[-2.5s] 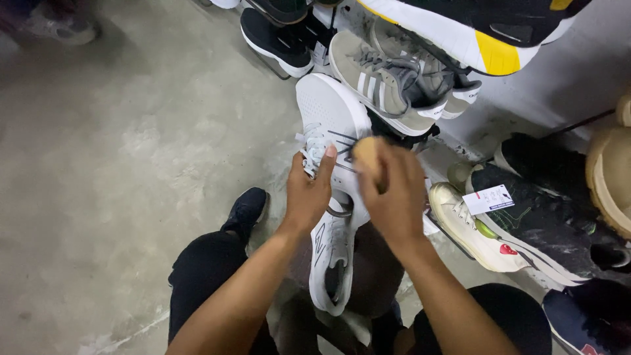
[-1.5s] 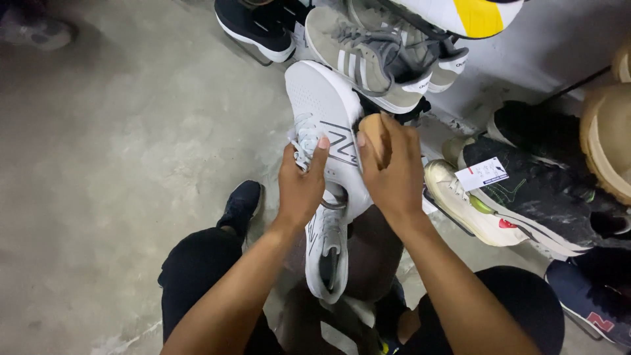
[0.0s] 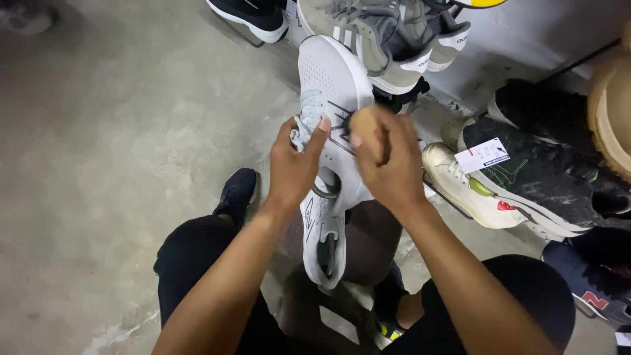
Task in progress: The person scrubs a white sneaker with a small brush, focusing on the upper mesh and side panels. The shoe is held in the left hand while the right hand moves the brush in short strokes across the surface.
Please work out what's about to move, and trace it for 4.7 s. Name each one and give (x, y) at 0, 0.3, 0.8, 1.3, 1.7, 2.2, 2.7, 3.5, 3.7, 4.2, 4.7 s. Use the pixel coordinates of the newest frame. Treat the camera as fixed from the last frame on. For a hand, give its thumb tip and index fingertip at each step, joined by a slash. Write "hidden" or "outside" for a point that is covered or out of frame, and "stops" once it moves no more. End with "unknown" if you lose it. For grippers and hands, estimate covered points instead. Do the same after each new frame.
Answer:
white New Balance sneaker: (337, 123) (334, 134) (317, 184) (315, 236) (323, 222) (323, 217) (321, 218) (323, 228) (317, 228) (318, 220) (321, 221)
small wooden shoe brush: (368, 132) (368, 136) (357, 204) (353, 255) (344, 243) (355, 229) (367, 215) (364, 214) (355, 222) (359, 217) (366, 211)
left hand: (328, 122)/(307, 118) (322, 129)/(311, 130) (307, 175)/(297, 156) (326, 228)/(312, 190) (342, 204)/(318, 180) (340, 193)/(319, 175) (325, 178)/(304, 156) (301, 191)/(319, 175) (321, 197)/(321, 183) (320, 187)/(318, 178) (327, 206)/(325, 180)
right hand: (355, 139)/(375, 111) (356, 149)/(370, 118) (346, 217)/(349, 185) (344, 268)/(347, 239) (330, 252)/(341, 227) (345, 238)/(359, 217) (355, 218)/(373, 198) (353, 216)/(371, 195) (342, 226)/(361, 202) (350, 228)/(364, 200) (357, 219)/(372, 192)

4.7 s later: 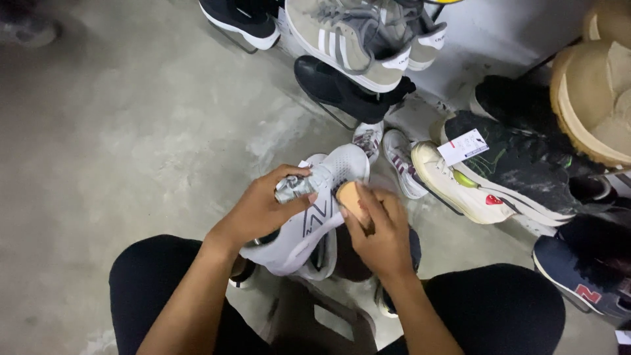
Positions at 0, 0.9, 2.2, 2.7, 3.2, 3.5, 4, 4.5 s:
small wooden shoe brush: (354, 203) (378, 193) (375, 175) (379, 174) (380, 173) (378, 172) (358, 177) (341, 188)
left hand: (313, 195)/(312, 172) (312, 201)/(310, 175) (311, 208)/(308, 178) (314, 207)/(311, 180) (313, 208)/(309, 179) (310, 207)/(306, 180) stops
right hand: (345, 211)/(359, 184) (364, 198)/(386, 172) (365, 184)/(383, 161) (373, 181)/(391, 162) (375, 184)/(389, 157) (373, 182)/(387, 157) (356, 190)/(366, 161) (333, 199)/(342, 174)

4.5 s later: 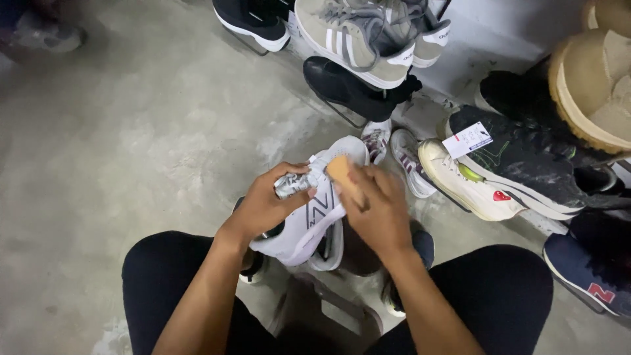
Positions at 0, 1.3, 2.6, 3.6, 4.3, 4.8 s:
white New Balance sneaker: (311, 205) (315, 219) (304, 213) stops
small wooden shoe brush: (345, 178) (352, 178) (346, 171) (349, 169) (357, 169) (344, 180)
left hand: (314, 192)/(311, 170) (317, 214)/(307, 188) (306, 214)/(298, 192) (305, 211)/(297, 190) (304, 206)/(299, 188) (301, 207)/(299, 188)
right hand: (338, 189)/(347, 164) (347, 189)/(357, 165) (343, 185)/(353, 156) (345, 181)/(352, 153) (350, 183)/(362, 155) (339, 192)/(345, 164)

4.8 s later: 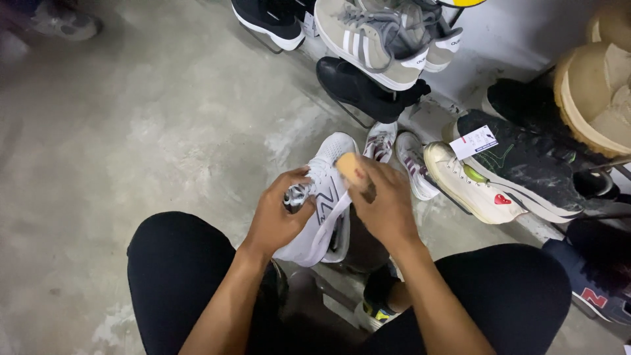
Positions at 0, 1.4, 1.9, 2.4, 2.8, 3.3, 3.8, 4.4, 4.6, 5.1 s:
white New Balance sneaker: (317, 201) (315, 201) (312, 202) (311, 202) (312, 202) (313, 201) (314, 203) (320, 202) (320, 201) (330, 197)
small wooden shoe brush: (355, 174) (338, 196) (330, 204) (328, 211) (334, 199) (334, 201) (336, 194) (354, 179) (366, 176) (381, 171)
left hand: (314, 196)/(312, 179) (292, 177)/(310, 177) (290, 175)/(303, 167) (293, 178)/(306, 175) (297, 178)/(307, 180) (300, 182)/(307, 182) (309, 187)/(306, 182) (320, 194)/(311, 175) (322, 196)/(315, 176) (328, 203)/(328, 188)
right hand: (349, 184)/(356, 158) (331, 210)/(342, 177) (324, 218)/(329, 193) (319, 228)/(324, 201) (330, 214)/(333, 187) (329, 215)/(331, 194) (329, 208)/(334, 182) (344, 188)/(354, 164) (357, 182)/(370, 160) (369, 174)/(389, 152)

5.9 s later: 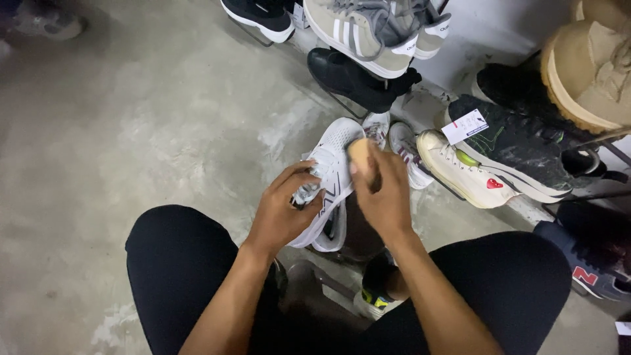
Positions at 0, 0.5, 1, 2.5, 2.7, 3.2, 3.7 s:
white New Balance sneaker: (324, 184) (325, 183) (328, 184) (338, 178) stops
small wooden shoe brush: (364, 161) (353, 168) (370, 154) (378, 142) (368, 152) (386, 143) (381, 153)
left hand: (321, 190)/(320, 178) (322, 191)/(321, 181) (327, 191)/(323, 182) (336, 204)/(338, 195) (337, 205)/(338, 194) (340, 206)/(340, 195) (336, 214)/(337, 197)
right hand: (355, 173)/(372, 144) (344, 178)/(355, 145) (361, 162)/(378, 135) (369, 151)/(383, 132) (356, 162)/(365, 145) (377, 152)/(391, 131) (365, 161)/(381, 131)

